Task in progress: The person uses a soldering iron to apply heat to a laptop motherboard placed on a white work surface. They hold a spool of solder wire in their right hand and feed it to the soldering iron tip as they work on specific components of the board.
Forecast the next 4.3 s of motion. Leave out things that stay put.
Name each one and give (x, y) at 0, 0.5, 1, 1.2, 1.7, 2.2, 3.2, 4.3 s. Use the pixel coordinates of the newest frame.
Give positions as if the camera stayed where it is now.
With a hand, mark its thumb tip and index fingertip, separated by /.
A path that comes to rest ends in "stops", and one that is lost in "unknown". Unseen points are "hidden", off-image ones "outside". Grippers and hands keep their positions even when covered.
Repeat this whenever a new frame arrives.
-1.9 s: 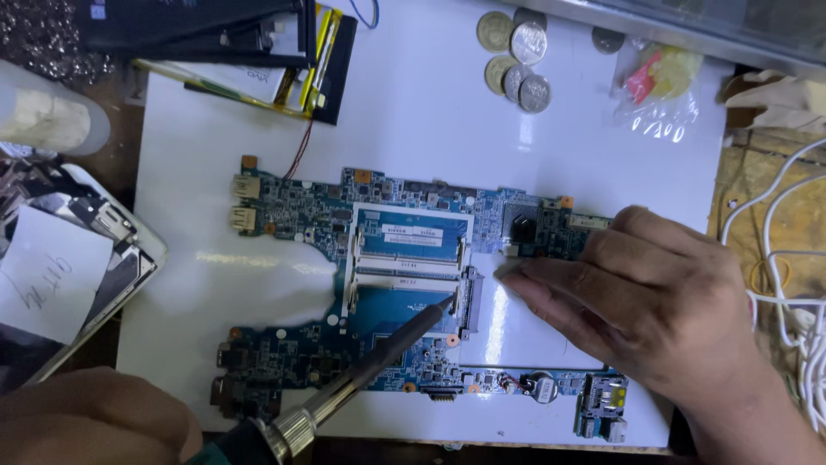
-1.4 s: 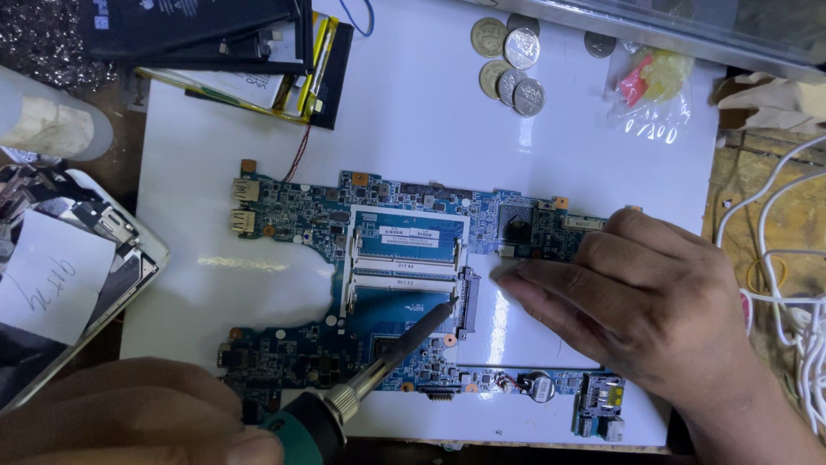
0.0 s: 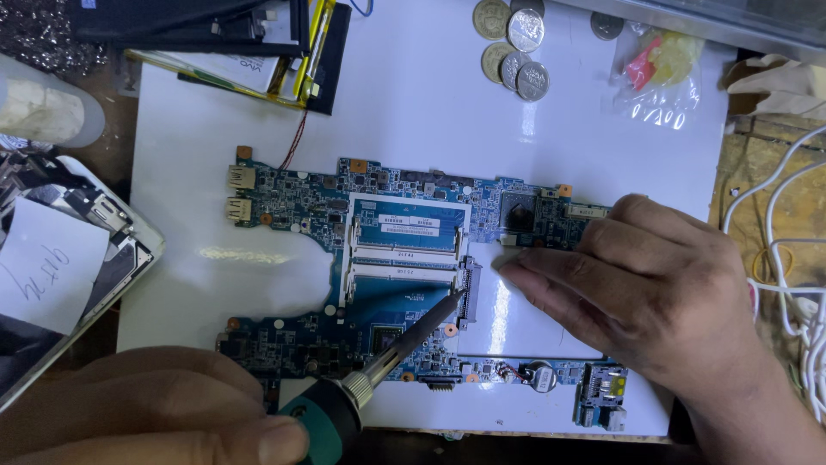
green-handled soldering iron: (336, 406) (333, 397) (329, 405) (328, 418) (322, 421) (318, 389) (343, 395) (345, 396)
thin piece of solder wire: hidden hidden hidden hidden (495, 262) (476, 268) (474, 281) (475, 282)
left hand: outside/(291, 415) outside/(279, 426) outside/(236, 459) outside outside/(210, 446) (199, 446)/(231, 383) (269, 461)/(308, 407) (277, 460)/(315, 407)
right hand: (517, 275)/(530, 259) (537, 273)/(566, 243) (611, 240)/(602, 239) (571, 239)/(575, 232) (516, 274)/(534, 268) (502, 295)/(522, 289) (499, 299)/(497, 285) (498, 298)/(495, 284)

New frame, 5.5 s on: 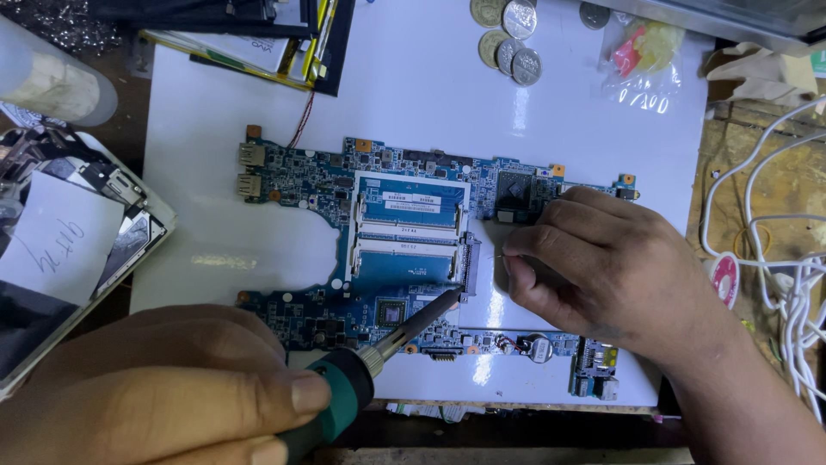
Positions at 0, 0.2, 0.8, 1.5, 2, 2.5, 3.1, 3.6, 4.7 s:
green-handled soldering iron: (350, 375) (346, 376) (347, 373) (342, 379) (349, 379) (341, 387) (340, 389) (345, 382) (346, 382)
thin piece of solder wire: (502, 254) (501, 254) (501, 241) (556, 195) (519, 256) (540, 254) (604, 142) (597, 127) (590, 128)
left hand: (281, 448)/(315, 380) (278, 448)/(317, 380) (277, 446)/(314, 384) (272, 448)/(313, 388) (276, 434)/(302, 399) (250, 463)/(300, 405) (259, 462)/(314, 407) (251, 461)/(310, 396) (270, 450)/(305, 395)
right hand: (511, 260)/(522, 250) (510, 261)/(522, 248) (515, 244)/(521, 233) (614, 192)/(583, 186) (554, 287)/(564, 234) (557, 263)/(559, 241) (642, 143)/(639, 150) (644, 124)/(633, 119) (640, 125)/(630, 118)

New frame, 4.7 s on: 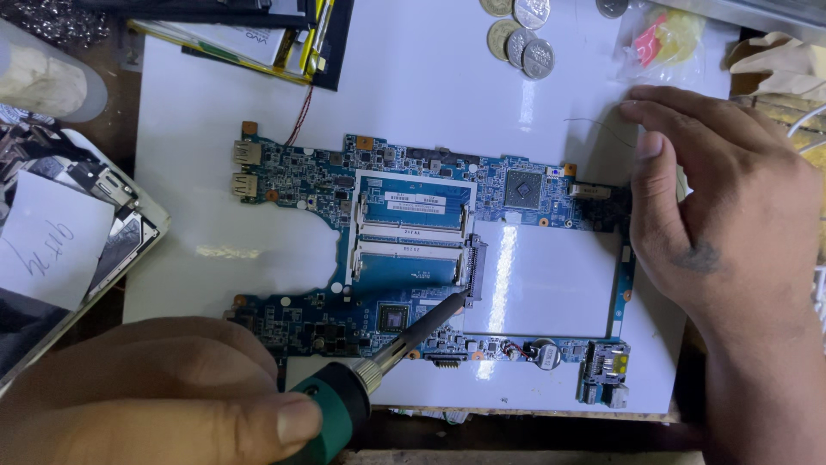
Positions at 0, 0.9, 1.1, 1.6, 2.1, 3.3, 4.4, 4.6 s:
left hand: (267, 461)/(303, 404) (283, 462)/(321, 399) (285, 459)/(327, 400) (281, 451)/(324, 398) (280, 457)/(319, 399) (267, 453)/(316, 380) (267, 461)/(315, 378) (264, 461)/(315, 377)

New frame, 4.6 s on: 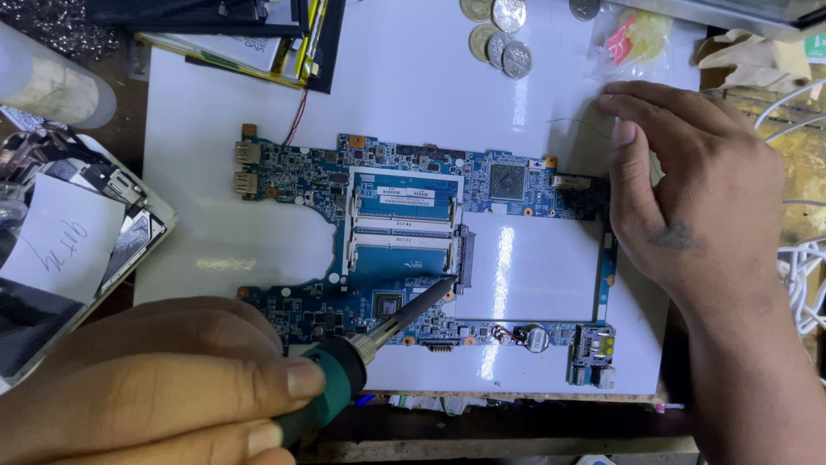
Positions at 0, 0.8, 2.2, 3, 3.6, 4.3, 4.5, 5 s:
green-handled soldering iron: (343, 363) (345, 362) (343, 366) (346, 373) (348, 373) (335, 359) (275, 326) (189, 299)
left hand: (262, 447)/(310, 364) (293, 431)/(264, 408) (290, 451)/(274, 418) (297, 448)/(263, 442) (298, 446)/(259, 430) (266, 403)/(216, 392) (163, 418)/(166, 417) (30, 343)/(42, 321)
right hand: (625, 117)/(611, 107) (629, 120)/(613, 104) (614, 122)/(616, 101) (600, 130)/(612, 101) (599, 129)/(615, 99) (602, 132)/(617, 100) (603, 135)/(616, 108) (614, 140)/(619, 113)

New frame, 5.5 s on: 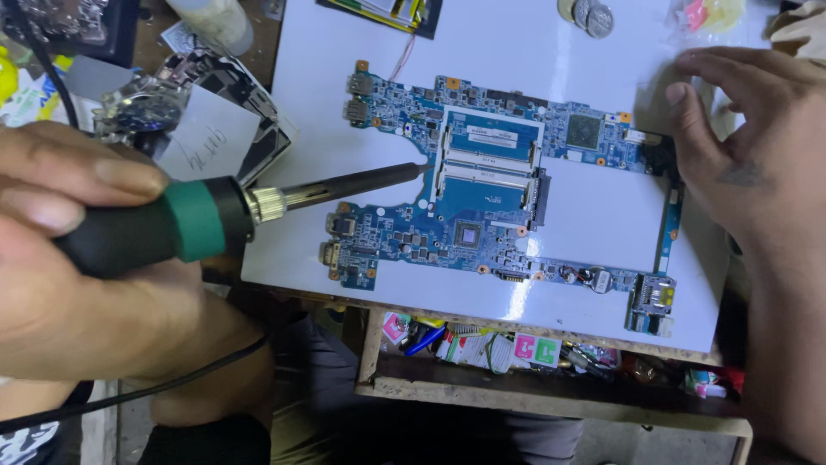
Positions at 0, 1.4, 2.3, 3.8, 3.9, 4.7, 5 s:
green-handled soldering iron: (232, 212) (434, 225) (437, 235) stops
left hand: (118, 182)/(115, 177) (379, 223)/(340, 205) (384, 235)/(348, 220) stops
right hand: (689, 91)/(691, 69) (678, 87)/(676, 72) (671, 91)/(669, 75) (666, 86)/(670, 74) (667, 87)/(671, 73) (673, 87)/(674, 75) (674, 87)/(674, 72)

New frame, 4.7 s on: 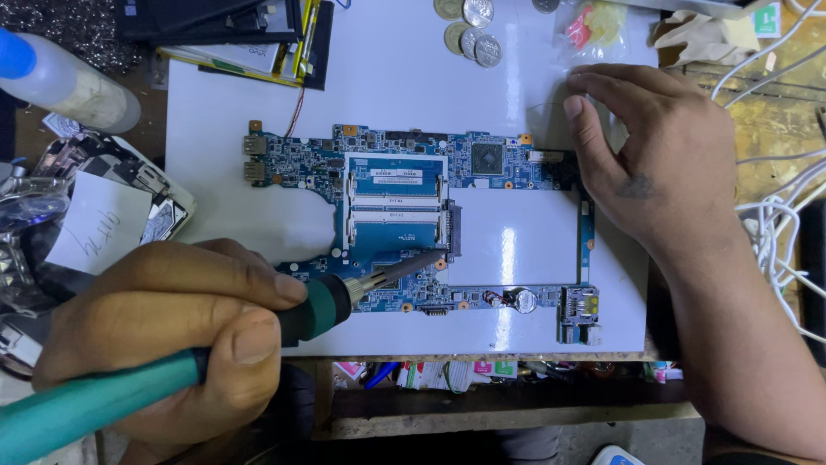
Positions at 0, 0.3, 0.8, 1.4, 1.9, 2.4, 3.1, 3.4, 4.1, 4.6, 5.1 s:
green-handled soldering iron: (336, 297) (337, 295) (333, 300) (331, 299) (333, 299) (335, 300) (265, 296) (266, 294) (333, 304) (332, 301) (327, 305)
left hand: (276, 315)/(237, 300) (274, 312)/(235, 299) (265, 309)/(229, 299) (265, 312)/(226, 299) (268, 316)/(231, 302) (268, 315)/(230, 301) (177, 286)/(144, 302) (173, 296)/(142, 296) (262, 312)/(237, 316) (270, 321)/(238, 315) (266, 325)/(233, 310)

